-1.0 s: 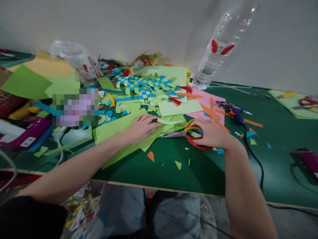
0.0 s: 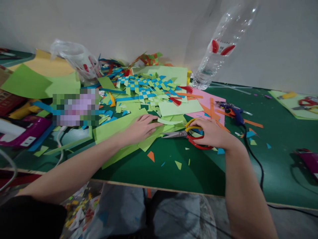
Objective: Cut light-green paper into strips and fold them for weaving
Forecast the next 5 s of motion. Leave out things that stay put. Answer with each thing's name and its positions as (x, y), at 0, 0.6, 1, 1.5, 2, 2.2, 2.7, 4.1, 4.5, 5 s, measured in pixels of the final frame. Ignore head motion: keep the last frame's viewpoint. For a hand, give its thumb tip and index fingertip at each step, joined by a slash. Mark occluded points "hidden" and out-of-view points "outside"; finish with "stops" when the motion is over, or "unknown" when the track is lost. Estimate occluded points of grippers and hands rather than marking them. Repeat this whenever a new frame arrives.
red and yellow handled scissors: (187, 133) (186, 133) (180, 134) (180, 134) (183, 134) (185, 135) (180, 133) (177, 133) (175, 133) (173, 134)
left hand: (155, 128)/(162, 125) (155, 128)/(162, 125) (156, 128)/(161, 124) (153, 135)/(160, 131) (155, 142)/(161, 131) (155, 143)/(162, 131) (155, 143)/(162, 131) (150, 131)/(162, 131) stops
right hand: (193, 138)/(189, 130) (193, 139)/(188, 130) (186, 139)/(181, 131) (186, 140)/(181, 131) (189, 140)/(184, 132) (192, 140)/(185, 132) (187, 139)/(181, 131) (184, 138)/(179, 130) (182, 139)/(176, 130) (180, 140)/(175, 130)

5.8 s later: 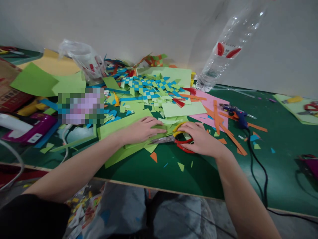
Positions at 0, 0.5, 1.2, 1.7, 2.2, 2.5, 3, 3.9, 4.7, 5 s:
red and yellow handled scissors: (174, 138) (179, 134) (178, 134) (176, 135) (173, 137) (172, 137) (174, 137) (171, 138) (168, 140) (168, 140)
left hand: (155, 132)/(166, 131) (156, 132)/(161, 131) (154, 130)/(166, 130) (152, 130)/(165, 130) (154, 130)/(166, 129) (157, 131)/(166, 129) (151, 131)/(165, 133) (148, 131)/(165, 133) (152, 131)/(164, 133) (152, 131)/(164, 133)
right hand: (181, 143)/(176, 134) (185, 140)/(180, 132) (185, 140)/(181, 131) (182, 141)/(177, 131) (179, 143)/(174, 133) (178, 144)/(174, 134) (181, 143)/(176, 133) (178, 144)/(173, 134) (174, 145)/(170, 136) (174, 146)/(170, 136)

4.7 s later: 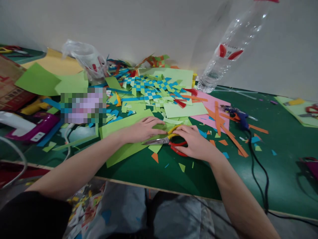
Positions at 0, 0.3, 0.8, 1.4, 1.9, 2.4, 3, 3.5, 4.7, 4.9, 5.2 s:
red and yellow handled scissors: (169, 140) (169, 140) (174, 141) (191, 120) (201, 118) (201, 118) (202, 117) (206, 119) stops
light-green paper sheet: (157, 145) (157, 145) (157, 139) (158, 136) (159, 135) (159, 136) (159, 136) (161, 133) (163, 133) (164, 134) (166, 138)
long light-green paper strip: hidden hidden hidden hidden hidden hidden hidden hidden (164, 122) (162, 120) (161, 116)
left hand: (153, 132)/(165, 133) (153, 132)/(165, 133) (156, 134)/(165, 129) (155, 130)/(160, 130) (155, 130)/(154, 131) (156, 131)/(159, 128) (159, 141)/(161, 133) (160, 153)/(165, 143) (152, 119)/(155, 113) (149, 113)/(150, 106) (146, 109)/(146, 102)
right hand: (175, 146)/(171, 137) (175, 147)/(171, 136) (181, 145)/(176, 136) (194, 127)/(195, 119) (199, 123)/(204, 118) (200, 124)/(204, 118) (203, 123)/(201, 113) (193, 120)/(187, 114) (176, 124)/(174, 124) (180, 121)/(178, 124) (178, 122)/(176, 122)

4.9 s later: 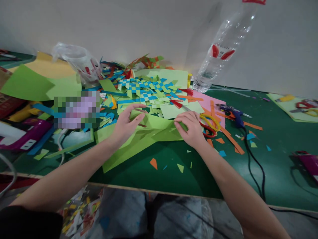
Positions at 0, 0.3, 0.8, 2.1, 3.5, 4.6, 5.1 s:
light-green paper sheet: (161, 135) (168, 144) stops
long light-green paper strip: (159, 121) (157, 117) (169, 113) (140, 120) (139, 113) (171, 112) (190, 112)
left hand: (145, 115)/(146, 108) (142, 111)/(141, 104) (144, 112)/(149, 110) unknown
right hand: (176, 122)/(175, 125) (175, 122)/(173, 122) (180, 117)/(178, 116) (166, 135)/(164, 126) (162, 138)/(163, 131) (162, 135)/(167, 126) (164, 132)/(167, 130)

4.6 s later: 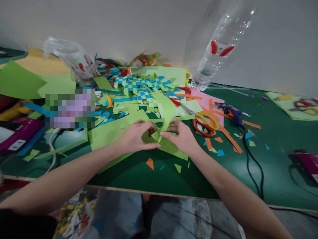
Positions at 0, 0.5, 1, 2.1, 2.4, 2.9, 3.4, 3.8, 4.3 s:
long light-green paper strip: (167, 111) (188, 110) (190, 106) (199, 124) (198, 123) (205, 123) (190, 118) (193, 119) (189, 116)
left hand: (161, 145)/(154, 134) (155, 135)/(154, 132) (157, 137)/(154, 134) (159, 135)/(152, 141) (158, 136)/(152, 142) (159, 138)/(154, 138) (157, 134)/(152, 140) stops
right hand: (158, 134)/(164, 125) (160, 131)/(163, 129) (160, 132)/(162, 131) (158, 134)/(163, 137) (159, 133)/(163, 137) (160, 133)/(162, 135) (162, 131)/(163, 128) (163, 129)/(166, 127) (166, 126)/(168, 126)

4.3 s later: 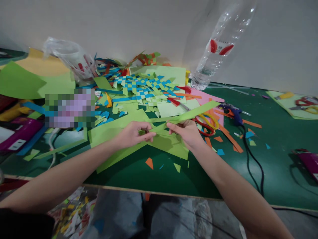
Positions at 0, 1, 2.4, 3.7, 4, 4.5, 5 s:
long light-green paper strip: (188, 116) (192, 116) (177, 114) (175, 120) stops
left hand: (157, 134)/(150, 140) (158, 138)/(147, 142) (159, 139)/(152, 145) (157, 140)/(145, 142) (157, 140)/(145, 141) (157, 141)/(148, 145) (155, 141)/(143, 146)
right hand: (165, 125)/(167, 125) (167, 122)/(169, 126) (167, 122)/(170, 123) (176, 114)/(179, 120) (176, 114)/(179, 120) (176, 114)/(179, 120) (180, 111)/(183, 118)

